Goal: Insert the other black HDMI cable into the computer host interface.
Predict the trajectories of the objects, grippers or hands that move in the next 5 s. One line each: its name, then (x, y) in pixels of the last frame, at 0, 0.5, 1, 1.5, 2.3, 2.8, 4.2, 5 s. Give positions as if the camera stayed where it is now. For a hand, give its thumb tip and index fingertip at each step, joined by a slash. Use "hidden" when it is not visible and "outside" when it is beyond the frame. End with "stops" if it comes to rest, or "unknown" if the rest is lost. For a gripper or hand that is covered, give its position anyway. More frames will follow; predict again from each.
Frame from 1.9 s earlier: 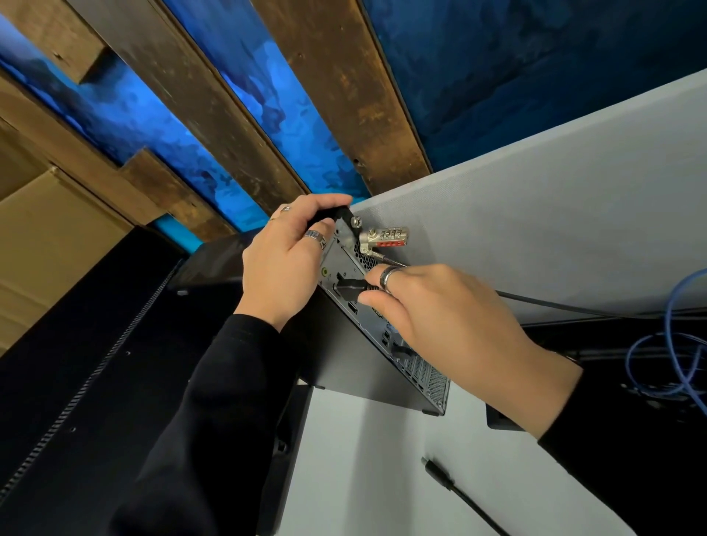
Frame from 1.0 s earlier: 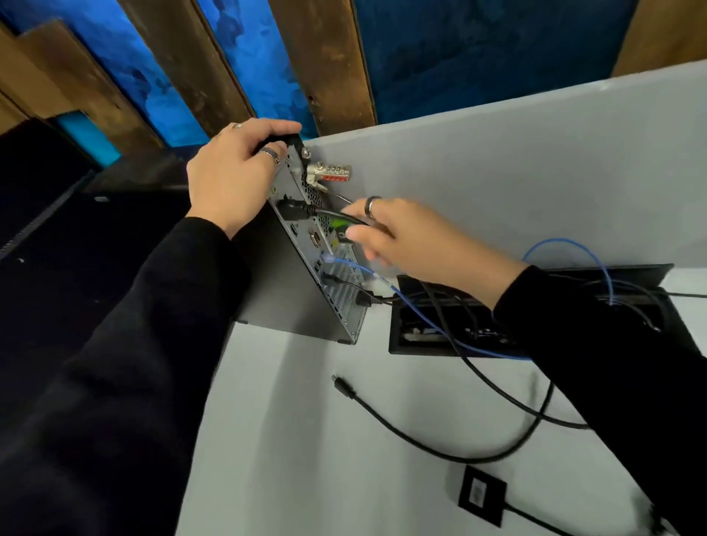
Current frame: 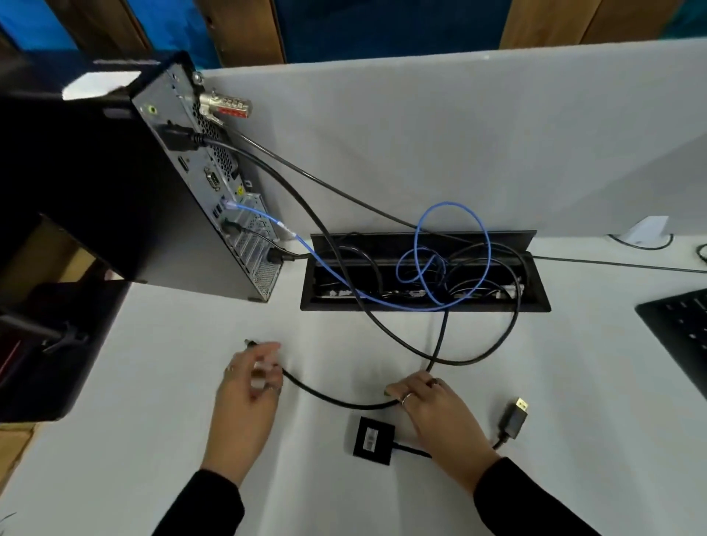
black HDMI cable: (370, 407) (383, 418) (401, 425) (413, 447) (445, 466) (461, 425) (473, 395) (502, 467)
black HDMI adapter with short lead: (374, 440) (374, 440) (370, 438) outside outside (403, 448) (439, 421) (535, 426)
left hand: (274, 369)/(289, 350) (280, 349)/(300, 346) (257, 336)/(286, 326) (322, 357)/(344, 358) (383, 473)/(408, 426) (426, 535)/(400, 437) (452, 459)/(455, 458) (476, 535)/(472, 508)
right hand: (414, 418)/(387, 398) (424, 418)/(406, 408) (480, 438)/(514, 401) (522, 429)/(520, 410) (507, 440)/(502, 424) (674, 353)/(693, 337) (453, 477)/(453, 433) (582, 502)/(544, 462)

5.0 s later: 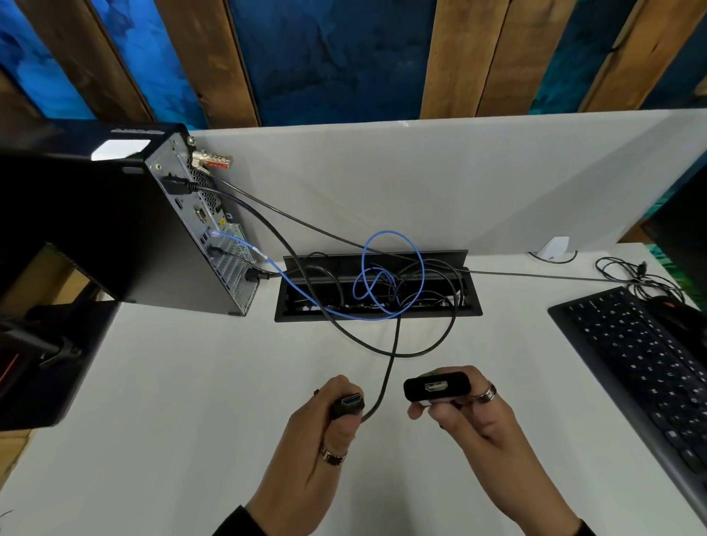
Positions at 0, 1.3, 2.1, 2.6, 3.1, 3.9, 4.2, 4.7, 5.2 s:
black HDMI cable: (383, 389) (378, 362) (375, 356) (373, 362) (349, 408) (373, 451) (377, 450) (395, 455) (326, 434)
black HDMI adapter with short lead: (436, 387) (439, 388) (432, 391) (416, 394) (352, 367) (318, 413) (316, 415) (323, 382) (317, 368)
left hand: (357, 416)/(370, 421) (390, 411)/(390, 385) (383, 400)/(385, 387) (375, 404)/(379, 392) (325, 379)/(329, 383) (309, 436)/(321, 437) (310, 436)/(323, 431) (324, 426)/(329, 418) (317, 410)/(323, 414)
right hand: (434, 411)/(417, 392) (436, 410)/(432, 378) (436, 402)/(422, 371) (414, 409)/(405, 377) (518, 373)/(504, 350) (360, 321)/(344, 297) (352, 328)/(330, 306) (314, 274)/(291, 259) (301, 260)/(282, 246)

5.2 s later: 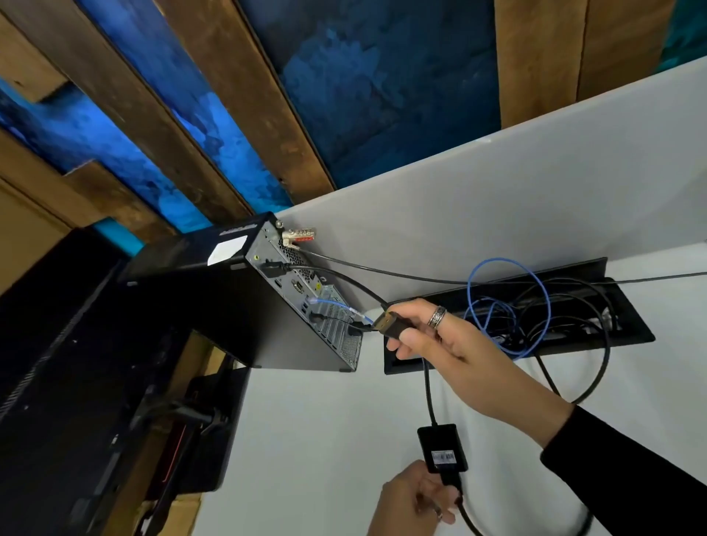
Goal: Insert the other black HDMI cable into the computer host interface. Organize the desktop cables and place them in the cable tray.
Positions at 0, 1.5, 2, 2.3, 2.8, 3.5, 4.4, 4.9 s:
black display cable with large ribbed plug: (370, 294) (370, 294) (370, 294) (370, 294) (370, 294) (370, 294) (370, 294) (411, 345)
black HDMI cable: (470, 523) (394, 435) (394, 435) (394, 435) (394, 435) (394, 435) (394, 435) (488, 462)
black HDMI adapter with short lead: (442, 448) (374, 386) (297, 287) (296, 287) (291, 286) (377, 371) (374, 368) (390, 354)
left hand: (451, 489)/(461, 496) (275, 219)/(280, 206) (272, 216)/(280, 205) (273, 218)/(280, 205) (273, 217)/(280, 205) (267, 221)/(275, 203) (353, 420)/(351, 396) (431, 430)/(440, 434)
right hand: (399, 329)/(376, 318) (302, 278)/(307, 272) (312, 312)/(315, 301) (306, 312)/(310, 296) (296, 296)/(303, 286) (361, 344)/(349, 347) (526, 437)/(497, 424) (519, 458)/(502, 427)

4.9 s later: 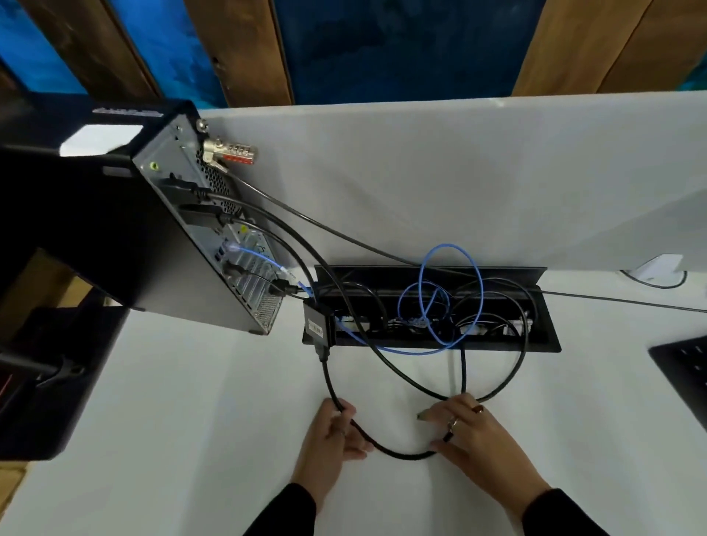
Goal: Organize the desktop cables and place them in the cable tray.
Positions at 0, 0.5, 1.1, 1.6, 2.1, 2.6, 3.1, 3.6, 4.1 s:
black display cable with large ribbed plug: (365, 335) (386, 328) (357, 265) (352, 291) (369, 295) (347, 295) (344, 293) (334, 301) (341, 302)
black HDMI cable: (403, 456) (405, 390) (362, 316) (358, 316) (356, 318) (362, 316) (387, 321) (369, 321) (372, 323)
black HDMI adapter with short lead: (318, 324) (328, 286) (323, 285) (317, 294) (315, 300) stops
blue ethernet cable: (434, 304) (434, 304) (440, 290) (424, 292) (406, 293) (405, 290) (408, 299) stops
left hand: (345, 411)/(355, 417) (344, 370)/(357, 352) (368, 323)/(348, 300) (365, 314)/(333, 304) (334, 318)/(328, 305) (358, 325)/(347, 308) (360, 314)/(362, 304) (339, 315)/(345, 303) (355, 319)/(349, 300)
right hand: (426, 446)/(417, 415) (434, 395)/(433, 394) (410, 338)/(404, 314) (375, 319)/(378, 305) (424, 351)/(419, 325) (387, 320)/(387, 306) (469, 332)/(463, 317) (454, 329)/(457, 317) (464, 322)/(460, 308)

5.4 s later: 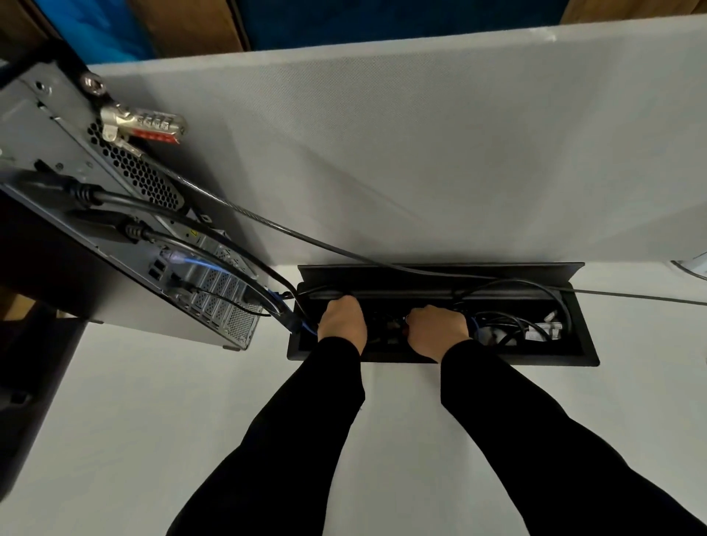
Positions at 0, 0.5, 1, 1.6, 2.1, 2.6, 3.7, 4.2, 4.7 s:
black display cable with large ribbed plug: (296, 298) (289, 303) (310, 302) (321, 299) stops
black HDMI cable: (309, 329) (303, 326) (296, 321) stops
blue ethernet cable: (473, 326) (417, 311) (416, 315) (402, 314) (373, 317) (374, 314) (401, 315) (400, 309) (389, 312)
left hand: (355, 313)/(350, 313) (350, 316)/(341, 314) (371, 334)/(370, 329) (438, 330)/(442, 321) (435, 335)/(422, 355) (439, 336)/(430, 330) (448, 335)/(422, 358) (434, 336)/(417, 321) (444, 333)/(424, 316)
right hand: (413, 319)/(413, 322) (415, 331)/(406, 318) (503, 313)/(505, 293) (516, 331)/(501, 307) (472, 321)/(463, 319) (472, 311)/(466, 304) (462, 334)/(457, 332) (515, 334)/(517, 334) (504, 338)/(505, 343)

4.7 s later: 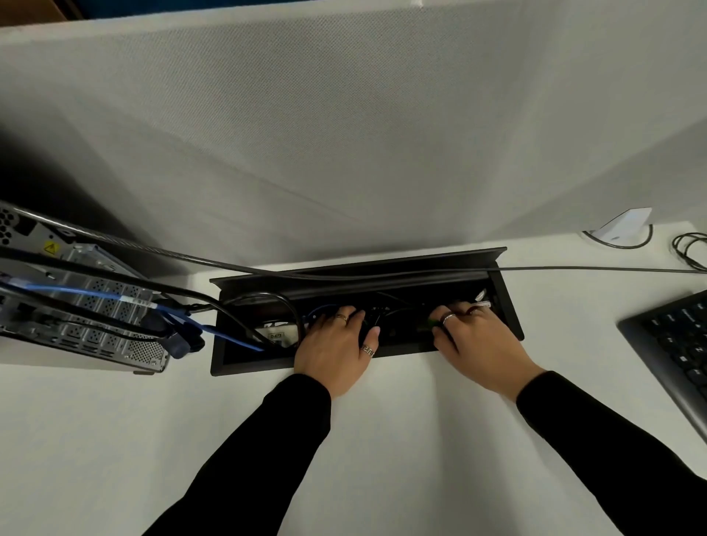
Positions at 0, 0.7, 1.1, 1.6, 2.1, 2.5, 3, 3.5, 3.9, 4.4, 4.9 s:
black display cable with large ribbed plug: (226, 313) (226, 313) (226, 313) (226, 313) (226, 313) (226, 313) (226, 313) (215, 316) (214, 319) (214, 312) (203, 308)
blue ethernet cable: (326, 309) (332, 308) (328, 311) (327, 311) (333, 310) (239, 338) stops
left hand: (378, 326)/(361, 310) (367, 328)/(371, 311) (360, 331)/(348, 351) (361, 334)/(358, 340) (360, 333)/(357, 336) (315, 358)/(331, 346) (214, 335)/(223, 336) (231, 331)/(238, 333) (224, 335)/(226, 324) (223, 336)/(233, 323) (223, 335)/(239, 336)
right hand: (436, 325)/(440, 329) (417, 327)/(407, 307) (404, 333)/(392, 330) (391, 330)/(375, 336) (374, 332)/(370, 334) (361, 320)/(358, 316) (294, 312)/(289, 312) (276, 318)/(279, 325) (272, 341)/(275, 343) (258, 297)/(254, 298) (255, 295)/(244, 299)

